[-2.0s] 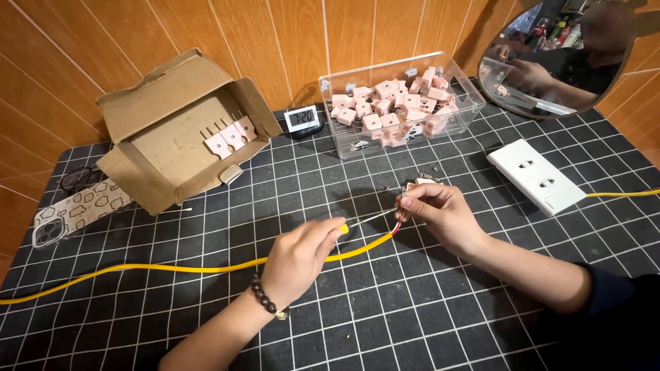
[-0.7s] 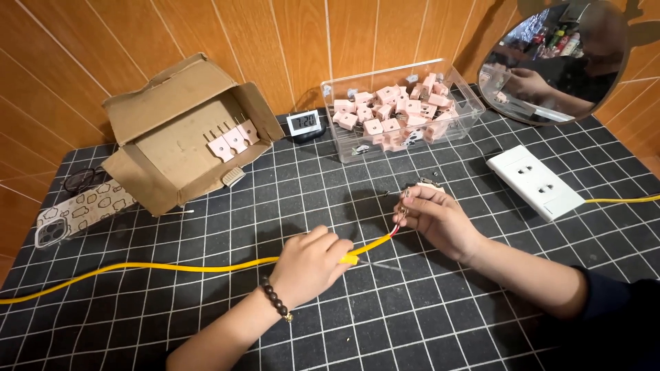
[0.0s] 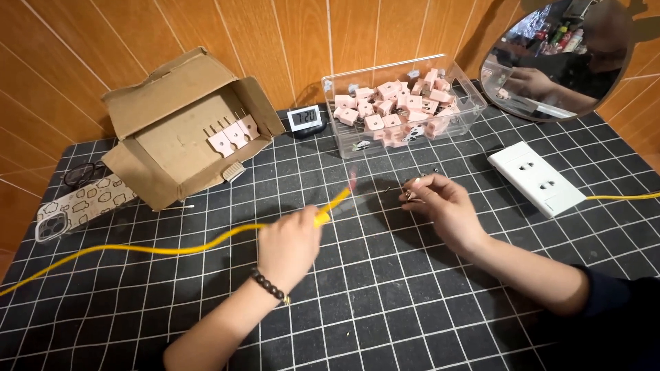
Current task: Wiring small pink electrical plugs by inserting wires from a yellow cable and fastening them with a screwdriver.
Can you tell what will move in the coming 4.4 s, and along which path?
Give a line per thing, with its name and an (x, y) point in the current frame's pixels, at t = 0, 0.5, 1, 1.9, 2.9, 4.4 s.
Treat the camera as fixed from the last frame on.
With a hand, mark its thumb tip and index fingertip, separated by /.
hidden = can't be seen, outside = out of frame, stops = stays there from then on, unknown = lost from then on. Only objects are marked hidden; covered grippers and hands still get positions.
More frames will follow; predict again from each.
yellow and blue screwdriver: (323, 218) (367, 292) (357, 268) (349, 266) (357, 276) (347, 234)
yellow cable: (180, 250) (184, 233) stops
pink plug base half: hidden (416, 193) (412, 192) (388, 252) (384, 258) (402, 210)
metal plug prong: (408, 194) (392, 224) (374, 257) (370, 248) (375, 255) (393, 206)
left hand: (319, 225)/(316, 213) (368, 270)/(378, 260) (353, 261)/(363, 253) (356, 253)/(364, 244) (350, 255)/(367, 250) (349, 238)/(346, 229)
right hand: (414, 183)/(411, 189) (382, 273)/(369, 268) (443, 210)/(416, 176) (388, 238)/(371, 238) (373, 272)/(362, 269) (394, 215)/(390, 203)

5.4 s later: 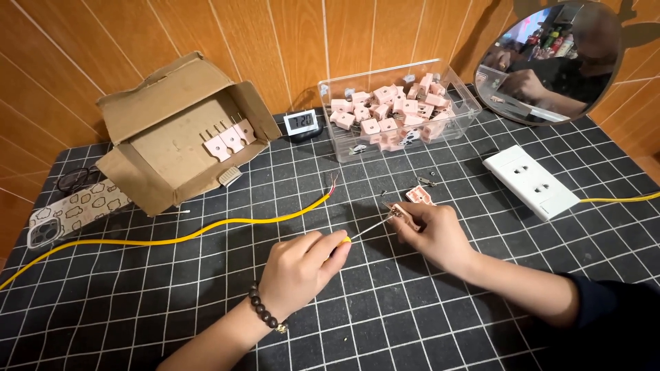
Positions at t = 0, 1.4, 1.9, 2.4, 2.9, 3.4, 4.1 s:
yellow and blue screwdriver: (346, 240) (354, 242) (338, 226) (342, 231) (345, 234) (346, 276) (352, 276)
pink plug base half: (403, 215) (401, 218) (420, 176) (435, 168) (436, 168) (405, 217) (386, 240)
metal plug prong: (394, 211) (392, 213) hidden hidden hidden hidden (378, 220)
metal plug prong: (425, 182) (425, 182) (425, 182) (425, 182) (421, 183) (382, 237) hidden
left hand: (347, 244)/(345, 239) (355, 250)/(359, 245) (335, 231)/(341, 221) (339, 234)/(344, 227) (347, 238)/(350, 227) (360, 261)/(368, 239) (362, 268)/(372, 241)
right hand: (392, 221)/(389, 205) (392, 226)/(389, 209) (415, 174)/(410, 183) (430, 158)/(424, 172) (431, 159)/(426, 172) (400, 207)/(388, 218) (382, 226)/(369, 241)

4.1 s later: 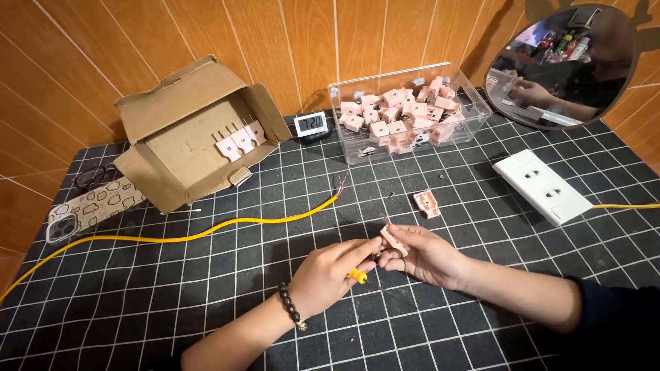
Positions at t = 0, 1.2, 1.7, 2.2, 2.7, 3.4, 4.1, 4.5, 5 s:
yellow and blue screwdriver: (360, 276) (339, 274) (347, 279) (350, 231) (353, 236) (360, 236) (357, 231) (333, 225) (343, 218)
pink plug base half: (394, 241) (388, 255) (385, 263) (401, 221) (408, 209) (403, 216) (416, 198) (412, 218) (405, 215)
metal plug prong: (387, 222) (375, 239) (374, 249) (401, 203) (409, 194) (405, 202) (407, 206) (408, 207) (402, 208)
metal plug prong: hidden (376, 252) (372, 262) (393, 205) (401, 195) (395, 203) (399, 210) stops
left hand: (370, 268)/(380, 241) (360, 257)/(371, 248) (363, 263)/(372, 257) (340, 231)/(338, 212) (347, 236)/(351, 221) (354, 243)/(356, 229) (349, 226)/(344, 236) (328, 236)/(337, 232) (341, 243)/(348, 238)
right hand: (391, 227)/(377, 242) (384, 247)/(379, 269) (377, 267)/(378, 275) (396, 216)/(386, 224) (404, 206)/(396, 201) (398, 220)/(392, 216) (423, 211)/(432, 212) (417, 236)/(426, 233) (409, 230)/(418, 222)

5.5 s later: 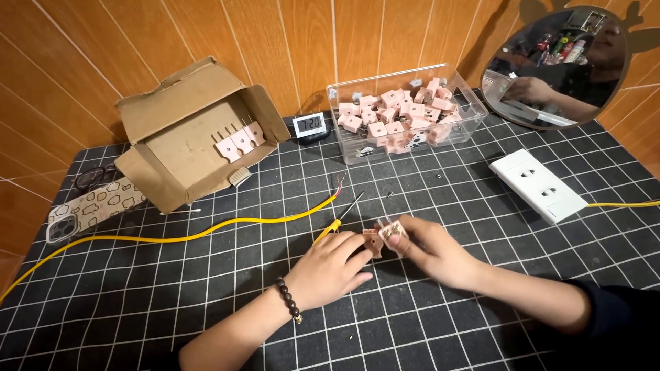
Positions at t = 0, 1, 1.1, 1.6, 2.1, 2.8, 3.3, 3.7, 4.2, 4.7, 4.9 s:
pink plug base half: (393, 233) (391, 238) (391, 238) (394, 228) (387, 238) (384, 241) (383, 240) (385, 251) (385, 248) (379, 248) (379, 247)
metal plug prong: (389, 221) (388, 220) (388, 219) (398, 210) (387, 220) hidden hidden (382, 231) (378, 228) (374, 224) (374, 224)
metal plug prong: (379, 225) (381, 222) (381, 221) (390, 210) (376, 220) hidden hidden (373, 231) (369, 229) stops
left hand: (370, 277)/(372, 252) (376, 271)/(375, 246) (376, 268)/(374, 241) (367, 259)/(364, 226) (372, 261)/(372, 228) (371, 258)/(374, 229) (370, 257)/(376, 231) (384, 266)/(377, 241) (379, 262)/(378, 237) (381, 264)/(371, 236) (383, 267)/(373, 235)
right hand: (391, 238)/(378, 237) (388, 233)/(376, 241) (389, 234)/(373, 238) (393, 226)/(379, 230) (384, 242)/(367, 238) (389, 232)/(365, 230) (386, 237)/(365, 230) (377, 259)/(369, 255) (380, 248)/(366, 242) (387, 242)/(362, 238) (388, 243)/(363, 235)

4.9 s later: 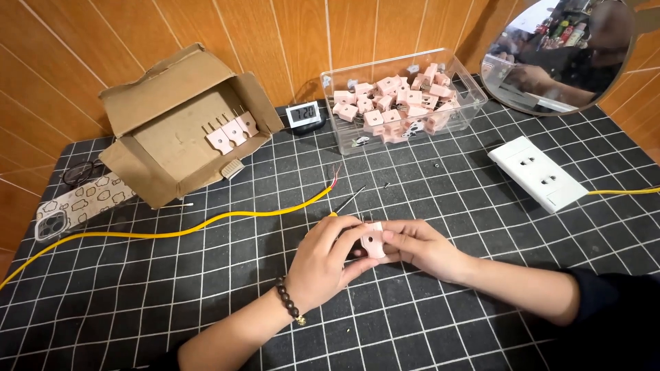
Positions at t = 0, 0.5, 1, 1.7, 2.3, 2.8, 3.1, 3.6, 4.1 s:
pink plug base half: (375, 240) (427, 174) (381, 228) (391, 217) (377, 225) (374, 229) (370, 243) (367, 240) (358, 236)
pink plug cover half: (372, 239) (426, 173) (382, 227) (391, 214) (377, 223) (374, 226) (370, 241) (367, 242) (360, 238)
metal plug prong: (370, 216) (425, 161) (412, 174) (393, 195) (374, 203) (373, 208) (366, 223) (366, 224) hidden
metal plug prong: (362, 218) (418, 164) (404, 177) (382, 196) (366, 205) (364, 210) (359, 226) (358, 225) hidden
left hand: (380, 260)/(369, 228) (347, 236)/(347, 214) (338, 233)/(331, 213) (343, 240)/(354, 227) (345, 244)/(350, 236) (361, 242)/(360, 237) (367, 249)/(366, 246) (367, 252)/(354, 206) (357, 241)/(338, 198)
right hand: (385, 235)/(359, 228) (418, 178)/(434, 163) (379, 237)/(367, 208) (386, 210)/(377, 204) (373, 235)/(366, 221) (373, 244)/(370, 229) (368, 265)/(365, 247) (373, 264)/(367, 247) (376, 242)/(372, 235)

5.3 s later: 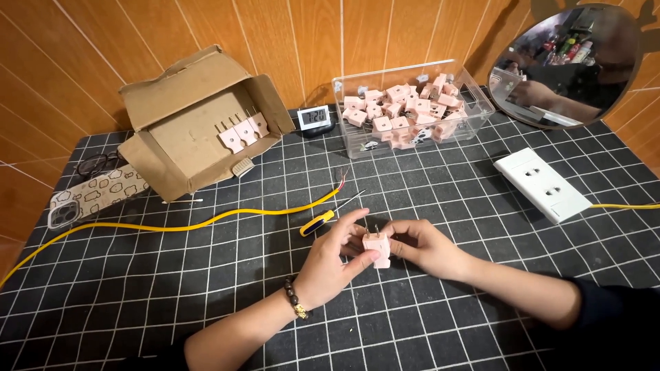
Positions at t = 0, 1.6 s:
pink plug base half: (376, 248) (395, 205)
pink plug cover half: (377, 250) (395, 203)
metal plug prong: (376, 230) (396, 182)
metal plug prong: (367, 230) (387, 184)
left hand: (376, 255)/(367, 212) (316, 243)/(315, 210)
right hand: (382, 244)/(379, 250) (395, 209)/(394, 206)

